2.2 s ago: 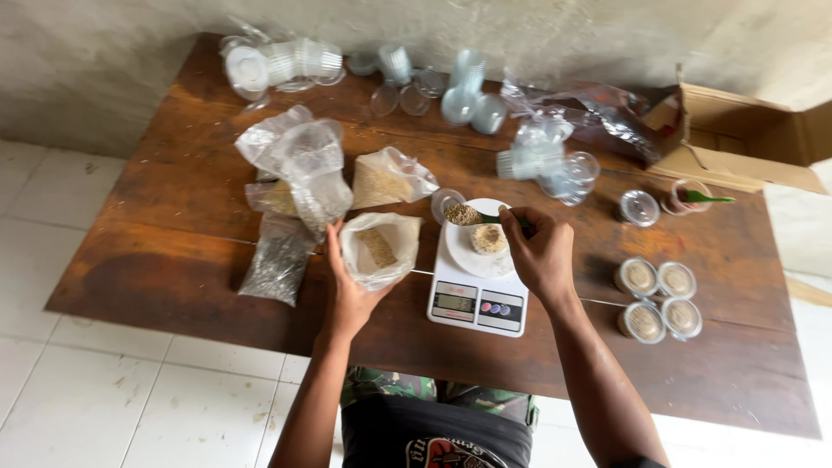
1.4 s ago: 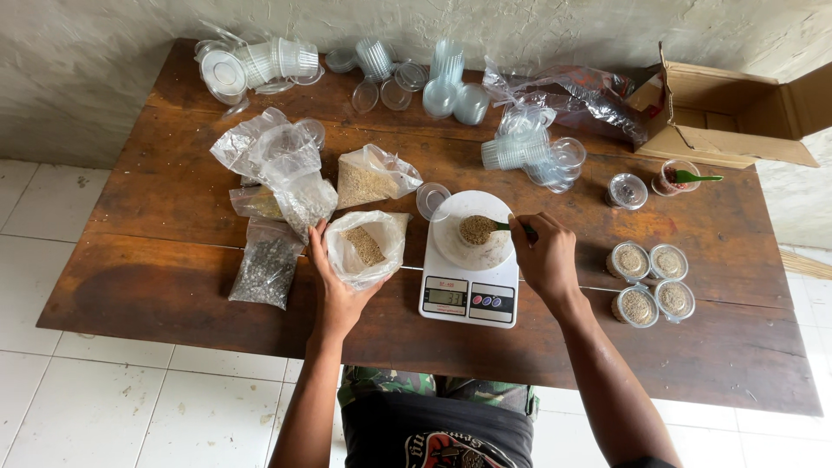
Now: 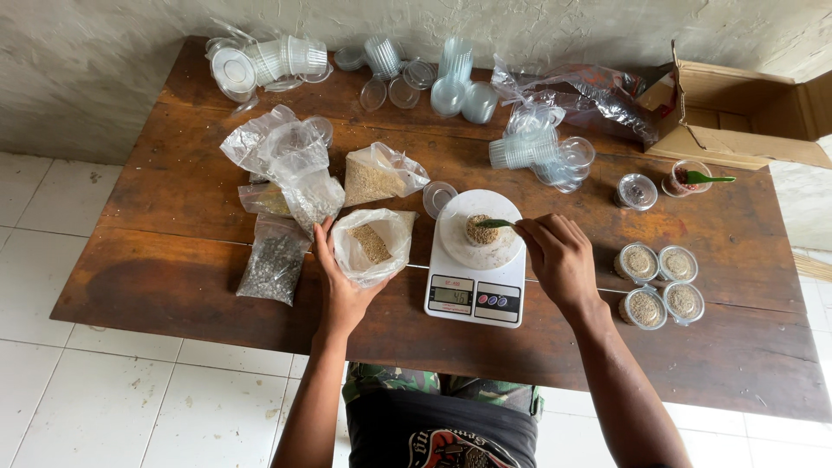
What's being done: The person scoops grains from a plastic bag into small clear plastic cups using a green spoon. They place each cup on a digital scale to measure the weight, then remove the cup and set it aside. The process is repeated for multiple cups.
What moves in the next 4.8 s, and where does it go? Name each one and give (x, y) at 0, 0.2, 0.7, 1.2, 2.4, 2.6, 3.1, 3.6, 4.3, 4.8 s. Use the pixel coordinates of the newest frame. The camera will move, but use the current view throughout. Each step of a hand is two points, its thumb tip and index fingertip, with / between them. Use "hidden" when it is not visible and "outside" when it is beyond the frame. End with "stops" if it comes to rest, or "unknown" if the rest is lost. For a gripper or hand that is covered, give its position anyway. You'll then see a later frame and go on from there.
green plastic spoon: (499, 224) (496, 229) (500, 223) (490, 209) (388, 242) (387, 239) (392, 234) (394, 232) (436, 217) (505, 221)
right hand: (521, 223)/(522, 225) (516, 228)/(518, 230) (519, 226)/(521, 227) (519, 212)/(516, 215) (400, 234)/(401, 240) (399, 229)/(401, 235) (407, 227)/(407, 231) (411, 226)/(408, 227) (456, 213)/(455, 217) (532, 216)/(530, 221)

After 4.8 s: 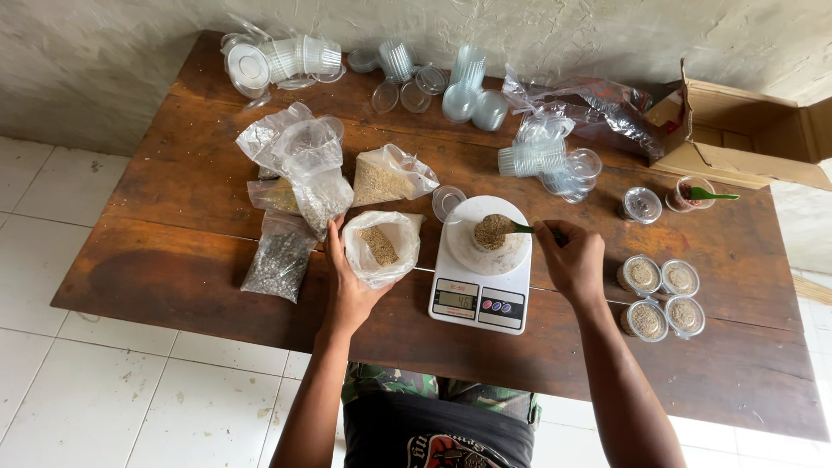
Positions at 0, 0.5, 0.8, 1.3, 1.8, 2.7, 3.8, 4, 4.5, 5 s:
green plastic spoon: (514, 227) (511, 228) (510, 219) (509, 220) (510, 215) (390, 248) (471, 217) (509, 222) (510, 233) (511, 226)
right hand: (541, 224)/(539, 228) (537, 223)/(534, 226) (536, 221)/(535, 220) (532, 225)/(531, 226) (537, 224)/(535, 225) (406, 243)/(407, 245) (494, 217)/(492, 219) (537, 222)/(532, 223) (536, 233)/(533, 232) (537, 228)/(536, 227)

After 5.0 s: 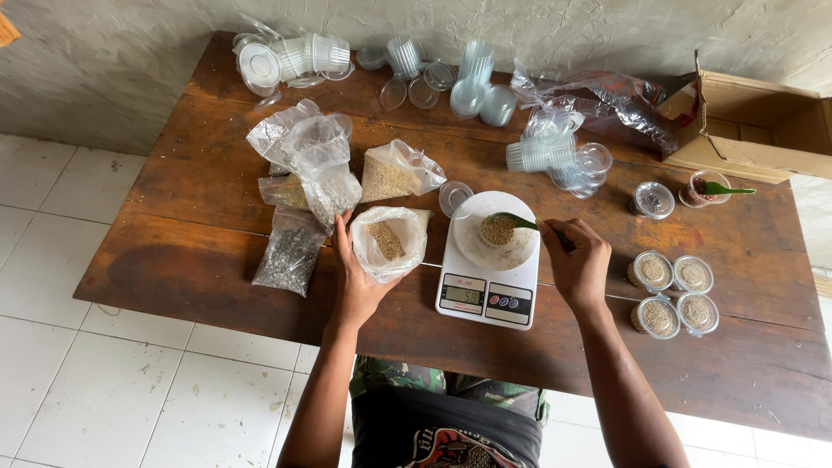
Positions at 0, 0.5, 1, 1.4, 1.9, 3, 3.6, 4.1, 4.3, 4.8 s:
green plastic spoon: (517, 221) (518, 219) (518, 219) (517, 219) (518, 217) (515, 220) (519, 215) (520, 215) (508, 212) (391, 243)
right hand: (544, 223)/(543, 222) (548, 222)/(546, 220) (550, 221)/(547, 219) (548, 222)/(546, 219) (548, 220)/(546, 218) (544, 223)/(544, 219) (551, 221)/(549, 218) (549, 220)/(547, 220) (535, 216)/(533, 216) (407, 238)/(407, 242)

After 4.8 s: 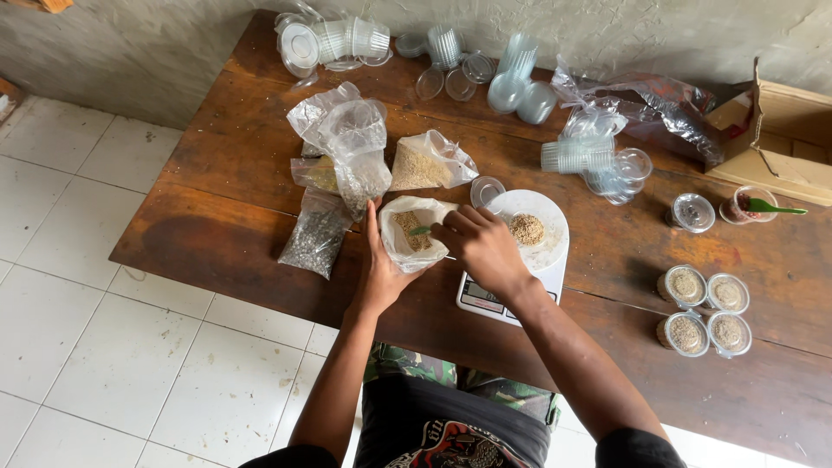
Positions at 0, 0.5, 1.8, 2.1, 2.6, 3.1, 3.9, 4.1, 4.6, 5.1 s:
small clear cup of grains: (526, 230) (526, 230) (526, 230) (526, 230) (531, 231) (530, 231) (526, 239) (531, 248) (540, 238) (533, 234)
clear round plastic lid: (487, 192) hidden (531, 225) (534, 226) (533, 227) (532, 227) (528, 235) (533, 246) (542, 234) (535, 231)
left hand: (434, 265)/(369, 200) (437, 264)/(370, 201) (517, 307)/(507, 258) (551, 288)/(541, 196) (552, 264)/(550, 208) (546, 239)/(548, 205) (537, 230)/(534, 228) (547, 240)/(544, 244) (551, 233)/(547, 227) (529, 215)/(536, 213)
right hand: (439, 228)/(439, 231) (455, 198)/(451, 168) (544, 241)/(543, 225) (541, 252)/(545, 234) (541, 251)/(548, 235) (530, 249)/(550, 230) (538, 256)/(560, 235) (567, 231)/(576, 211) (563, 225)/(562, 267) (551, 229)/(540, 222)

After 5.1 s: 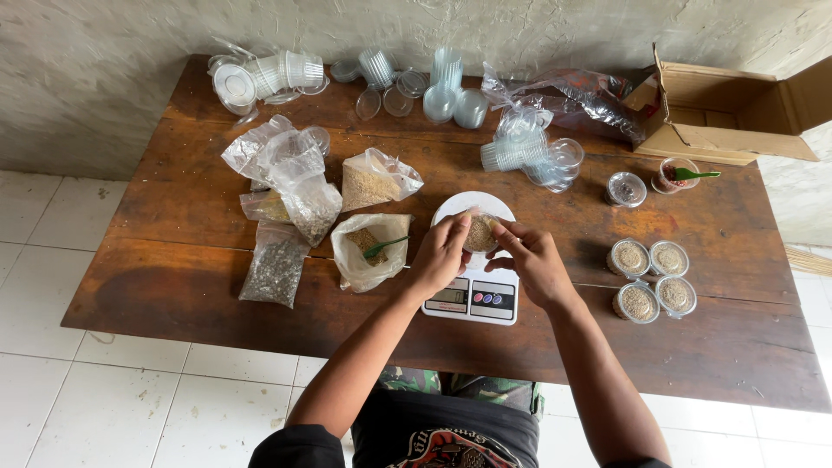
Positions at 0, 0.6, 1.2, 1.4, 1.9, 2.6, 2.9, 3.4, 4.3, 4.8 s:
small clear cup of grains: (480, 234) (484, 240) (488, 240) (488, 241) (488, 239) (487, 257) (482, 233) (485, 242) (484, 246) (481, 253)
clear round plastic lid: (480, 231) (484, 236) (488, 236) (488, 237) (488, 236) (487, 256) (482, 231) (485, 238) (484, 242) (481, 249)
left hand: (467, 217)/(476, 214) (468, 215)/(481, 212) (478, 223)/(484, 264) (475, 224)/(481, 263) (494, 239)/(488, 264) (481, 228)/(478, 255) (467, 216)/(472, 238) (480, 228)/(482, 251) (479, 218)/(473, 249) (484, 223)/(479, 249)
right hand: (489, 227)/(482, 222) (494, 227)/(478, 223) (508, 220)/(493, 257) (507, 221)/(490, 257) (514, 222)/(496, 253) (494, 227)/(484, 224) (499, 228)/(485, 243) (499, 220)/(496, 257) (505, 225)/(498, 260) (494, 223)/(495, 262)

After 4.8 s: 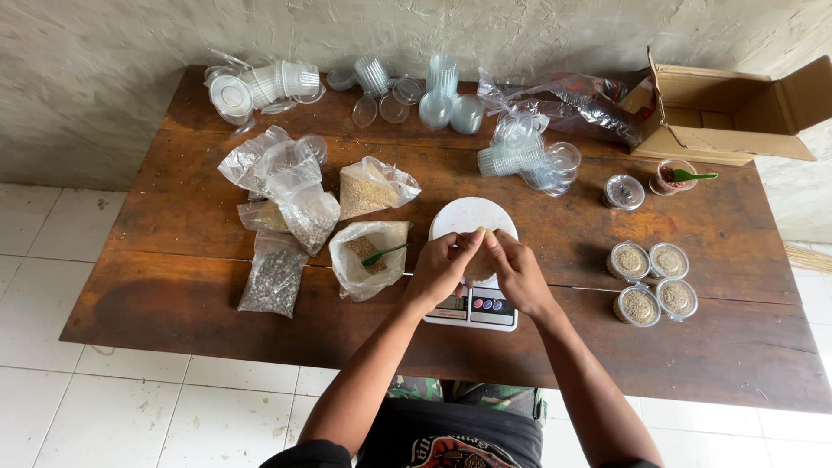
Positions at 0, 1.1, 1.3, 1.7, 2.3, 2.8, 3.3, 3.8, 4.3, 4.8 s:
small clear cup of grains: (478, 261) (483, 252) (477, 250) (476, 245) (474, 246) (494, 257) (599, 256) (725, 280) (705, 275) (705, 275)
clear round plastic lid: (478, 257) (483, 248) (477, 246) (476, 242) (474, 241) (494, 254) (601, 254) (728, 278) (707, 274) (707, 274)
left hand: (481, 232)/(476, 257) (467, 234)/(469, 259) (471, 232)/(474, 251) (464, 233)/(476, 230) (461, 230)/(476, 243) (489, 252)/(491, 241) (520, 283)/(511, 256) (509, 370)/(516, 344) (480, 350)/(489, 337) (408, 301)/(410, 297)
right hand: (491, 231)/(492, 270) (499, 228)/(500, 266) (493, 231)/(490, 262) (495, 236)/(478, 239) (496, 237)/(479, 251) (484, 286)/(509, 212) (574, 279)/(602, 230) (709, 289)/(734, 250) (718, 290)/(717, 232) (514, 271)/(502, 263)

